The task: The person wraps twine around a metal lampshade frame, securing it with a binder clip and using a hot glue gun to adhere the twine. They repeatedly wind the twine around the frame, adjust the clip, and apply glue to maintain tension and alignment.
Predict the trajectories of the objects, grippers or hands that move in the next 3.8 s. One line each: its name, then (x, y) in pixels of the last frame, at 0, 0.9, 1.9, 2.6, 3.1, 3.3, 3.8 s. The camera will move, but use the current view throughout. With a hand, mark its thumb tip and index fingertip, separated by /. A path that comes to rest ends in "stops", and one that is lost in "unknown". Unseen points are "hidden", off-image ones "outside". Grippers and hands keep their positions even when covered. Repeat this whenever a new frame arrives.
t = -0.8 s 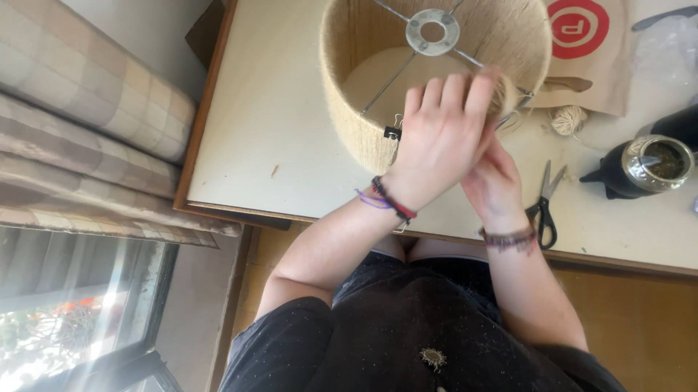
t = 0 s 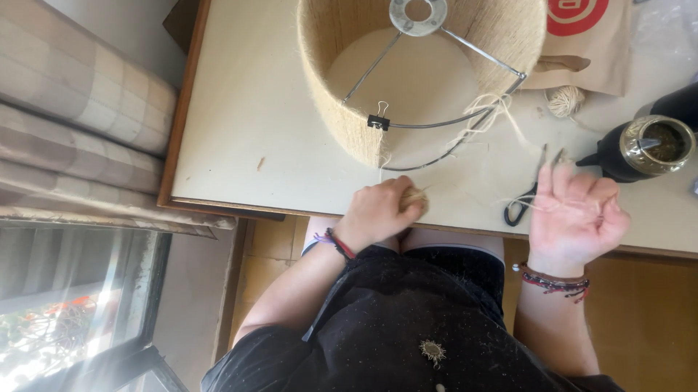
twine-wrapped lampshade frame: (420, 63) (422, 68) (393, 33) (420, 52) (423, 57) (421, 55) (416, 63)
ball of beige twine: (412, 200) (501, 173) (442, 122) (420, 108) (410, 84) (441, 77) (446, 93)
left hand: (422, 204)/(412, 199) (417, 184)/(422, 162) (430, 131)/(436, 128) (421, 171)/(425, 171) (412, 174)/(414, 176) (404, 171)/(409, 173) (462, 114)/(457, 84)
right hand: (607, 198)/(589, 203) (486, 180)/(499, 155) (414, 177)/(424, 141) (440, 138)/(423, 117) (400, 96)/(414, 67) (447, 78)/(446, 71) (460, 110)/(427, 88)

